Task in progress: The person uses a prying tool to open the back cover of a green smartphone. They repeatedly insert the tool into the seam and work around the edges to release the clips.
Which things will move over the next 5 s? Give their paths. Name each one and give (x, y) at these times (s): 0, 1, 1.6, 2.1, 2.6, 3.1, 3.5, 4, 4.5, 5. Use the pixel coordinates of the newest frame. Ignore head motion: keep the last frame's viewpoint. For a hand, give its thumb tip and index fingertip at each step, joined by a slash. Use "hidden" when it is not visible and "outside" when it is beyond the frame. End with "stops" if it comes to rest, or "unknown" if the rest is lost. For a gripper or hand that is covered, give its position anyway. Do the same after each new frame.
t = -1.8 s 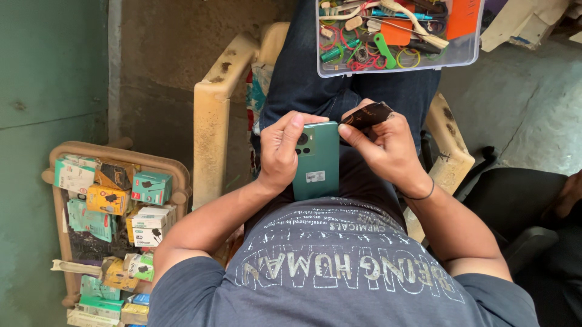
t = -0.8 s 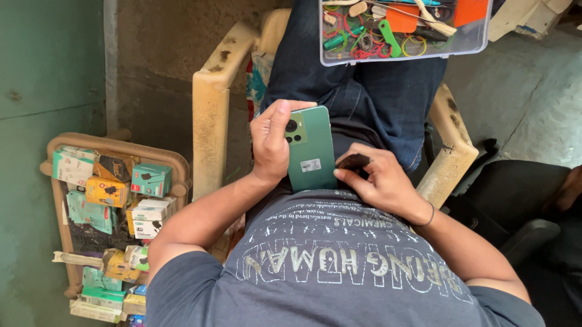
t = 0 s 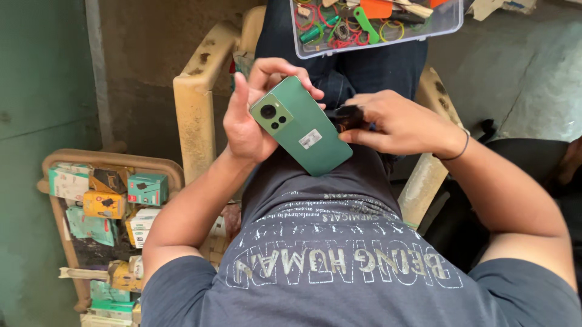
green smartphone: (301, 126) (294, 141) (318, 120) (336, 115) (335, 112) stops
thin black prying card: (345, 117) (355, 158) (400, 108) (391, 122) (388, 103) (340, 84) (338, 88) (337, 90) (332, 99) (317, 100)
left hand: (235, 76)/(288, 81) (247, 115)/(272, 97) (275, 114)/(286, 81) (301, 117)/(302, 100) (306, 114)/(305, 97) (305, 110)/(300, 86) unknown
right hand: (346, 143)/(344, 130) (344, 163)/(345, 159) (375, 112)/(374, 108) (370, 113)/(376, 111) (369, 103)/(372, 97) (335, 94)/(335, 84) (333, 95)/(332, 86) (334, 95)/(333, 87) (339, 103)/(328, 92) (320, 104)/(315, 94)

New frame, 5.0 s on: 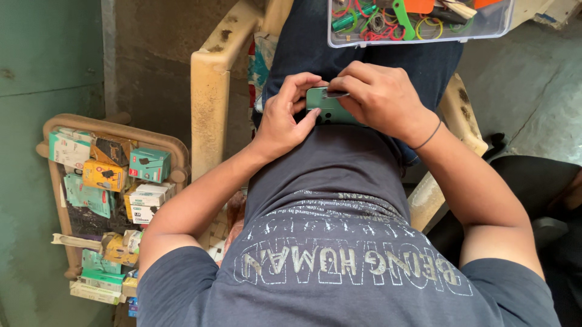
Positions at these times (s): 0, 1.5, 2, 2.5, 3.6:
thin black prying card: (336, 94) (325, 101) (322, 101) (317, 95) (327, 89)
left hand: (319, 110)/(316, 78) (314, 95)/(321, 89) (309, 92)/(319, 87) (306, 87)/(315, 84) (316, 86)/(322, 79)

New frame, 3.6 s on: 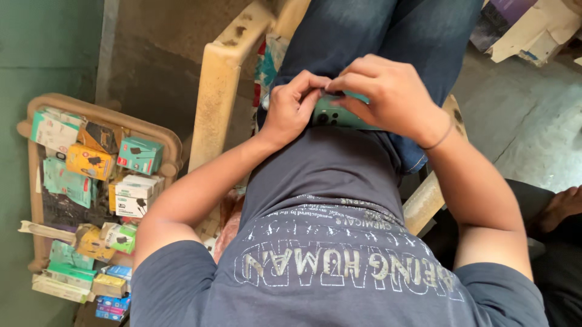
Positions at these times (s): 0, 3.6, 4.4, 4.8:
green smartphone: (355, 111) (333, 70) (339, 115) (343, 120)
thin black prying card: (331, 93) hidden (465, 26) (462, 51)
left hand: (319, 89)/(325, 84) (340, 41)/(352, 26) (359, 82)/(372, 59) (366, 90)/(377, 66)
right hand: (336, 104)/(333, 83) (438, 7)/(432, 10) (407, 42)/(440, 30) (402, 68)/(423, 56)

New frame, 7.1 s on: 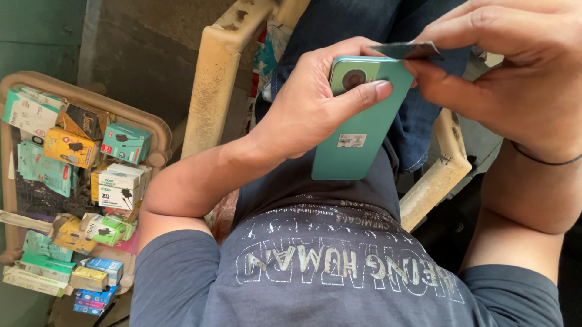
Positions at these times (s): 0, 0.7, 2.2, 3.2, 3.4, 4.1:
green smartphone: (358, 120) (354, 122) (352, 126) (359, 169) stops
thin black prying card: (407, 51) (391, 84) (387, 94) (481, 117) (467, 122) (443, 137)
left hand: (389, 90)/(394, 79) (383, 80)/(398, 64) (380, 87)/(394, 71) (388, 143)/(406, 127) (387, 147)/(404, 131) (384, 154)/(397, 135)
right hand: (417, 68)/(425, 50) (410, 72)/(405, 53) (404, 74)/(394, 64) (435, 115)/(460, 95) (428, 119)/(445, 104) (412, 134)/(420, 116)

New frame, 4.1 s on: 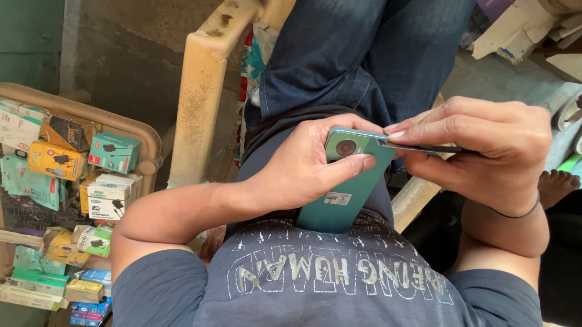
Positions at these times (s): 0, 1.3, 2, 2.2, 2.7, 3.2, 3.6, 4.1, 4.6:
thin black prying card: (426, 147) (421, 145) (428, 123) (421, 118) (422, 125) (405, 130) (390, 143) (393, 146) (399, 148)
left hand: (370, 163)/(383, 143) (374, 162)/(386, 145) (376, 164)/(387, 148) (377, 166)/(384, 150) (380, 172)/(386, 155) (353, 116)/(393, 150) (357, 122)/(390, 153) (359, 123)/(391, 156) (361, 122)/(395, 157)
right hand: (396, 144)/(403, 128) (401, 156)/(401, 134) (410, 142)/(406, 126) (409, 141)/(400, 130) (414, 148)/(406, 139) (406, 149)/(398, 133) (404, 159)/(390, 135) (408, 163)/(393, 141) (413, 164)/(399, 144)

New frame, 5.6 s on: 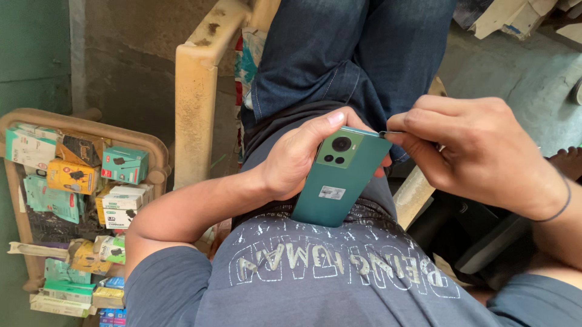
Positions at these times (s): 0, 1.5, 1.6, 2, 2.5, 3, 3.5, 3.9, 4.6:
green smartphone: (340, 177) (319, 125) (318, 127) (310, 127) (309, 131) (304, 130) (300, 118) (342, 101) (329, 103)
thin black prying card: (393, 134) (370, 76) (366, 85) (356, 132) (356, 158) (354, 168) (359, 157) (409, 90) (388, 99)
left hand: (338, 111)/(373, 143) (286, 64)/(342, 68) (282, 75)/(337, 79) (269, 82)/(326, 83) (267, 86)/(320, 87) (262, 87)/(310, 85) (245, 79)/(294, 65) (309, 85)/(316, 68) (333, 134)/(366, 91)
right hand: (397, 140)/(395, 127) (350, 80)/(353, 77) (349, 90)/(351, 88) (343, 139)/(347, 133) (345, 164)/(346, 159) (342, 170)/(343, 166) (349, 157)/(351, 155) (386, 99)/(393, 103) (377, 100)/(383, 107)

